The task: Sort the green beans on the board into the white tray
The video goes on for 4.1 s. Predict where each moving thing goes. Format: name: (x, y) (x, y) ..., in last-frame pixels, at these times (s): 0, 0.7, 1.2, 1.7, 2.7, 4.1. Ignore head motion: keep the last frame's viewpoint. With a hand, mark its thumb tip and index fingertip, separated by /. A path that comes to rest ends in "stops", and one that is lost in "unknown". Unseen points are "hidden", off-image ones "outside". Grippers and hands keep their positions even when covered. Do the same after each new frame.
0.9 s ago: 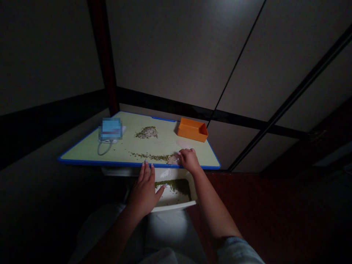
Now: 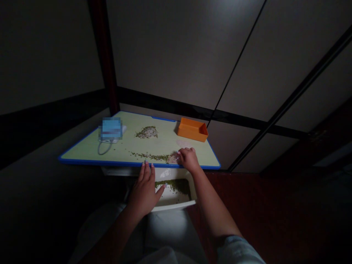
clear plastic scraper: (174, 158) (172, 157) (174, 156) (172, 157) (182, 152) (183, 151)
right hand: (179, 153)/(178, 156) (177, 153)/(177, 155) (178, 152)/(178, 154) (177, 152)/(177, 155) (189, 148)/(188, 151) (188, 149)/(189, 150)

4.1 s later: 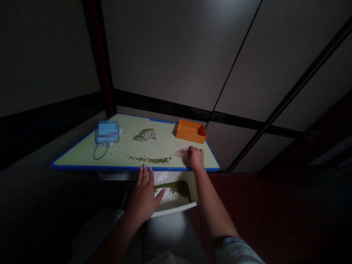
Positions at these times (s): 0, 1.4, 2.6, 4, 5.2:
right hand: (187, 151)/(187, 152) (182, 153)/(183, 154) (182, 150)/(183, 151) (185, 149)/(186, 151) (183, 145)/(186, 147)

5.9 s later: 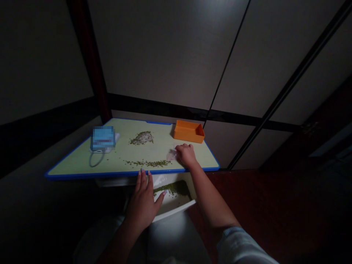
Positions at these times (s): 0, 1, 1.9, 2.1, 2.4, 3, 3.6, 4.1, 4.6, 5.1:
clear plastic scraper: (172, 155) (174, 160) (174, 162) (175, 162) (173, 161) (181, 157) (178, 158) (180, 156) (176, 156) (179, 155)
right hand: (178, 152)/(176, 152) (179, 154)/(179, 157) (178, 157)/(178, 160) (179, 156)/(179, 159) (177, 156)/(178, 159) (186, 153)/(186, 155) (183, 154)/(184, 157) (185, 153)/(186, 156) (181, 154)/(182, 155) (185, 152)/(186, 154)

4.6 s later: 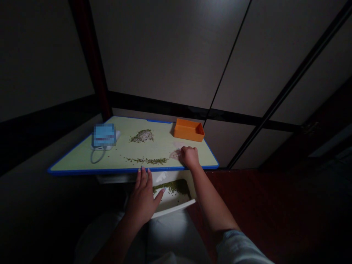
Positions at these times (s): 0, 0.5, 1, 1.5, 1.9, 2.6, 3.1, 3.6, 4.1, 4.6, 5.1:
clear plastic scraper: (175, 154) (179, 153) (177, 157) (180, 155) (176, 155) (177, 155) (177, 155) (184, 150) (179, 148) (169, 151) (172, 157)
right hand: (181, 152)/(181, 154) (184, 150)/(185, 152) (182, 152)/(181, 155) (185, 152)/(186, 155) (181, 151)/(183, 155) (183, 152)/(184, 154) (183, 150)/(183, 153) (188, 146)/(190, 150) (181, 144)/(185, 147) (174, 149)/(174, 149) (175, 153)/(175, 154)

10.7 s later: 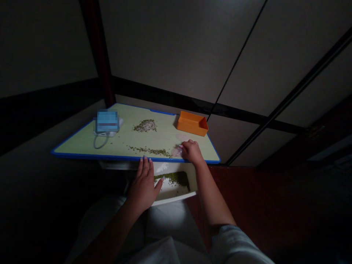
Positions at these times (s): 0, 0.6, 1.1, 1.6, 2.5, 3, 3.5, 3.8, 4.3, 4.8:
clear plastic scraper: (177, 151) (177, 152) (180, 148) (177, 143) (175, 150) (179, 152) (178, 152) (180, 151) (180, 148) (177, 150)
right hand: (182, 147)/(181, 149) (181, 147)/(181, 150) (186, 145)/(186, 147) (182, 140)/(184, 141) (179, 146)/(179, 147) (183, 147)/(182, 149) (182, 147)/(181, 149) (183, 146)/(182, 148) (186, 143)/(185, 145) (182, 145)/(181, 147)

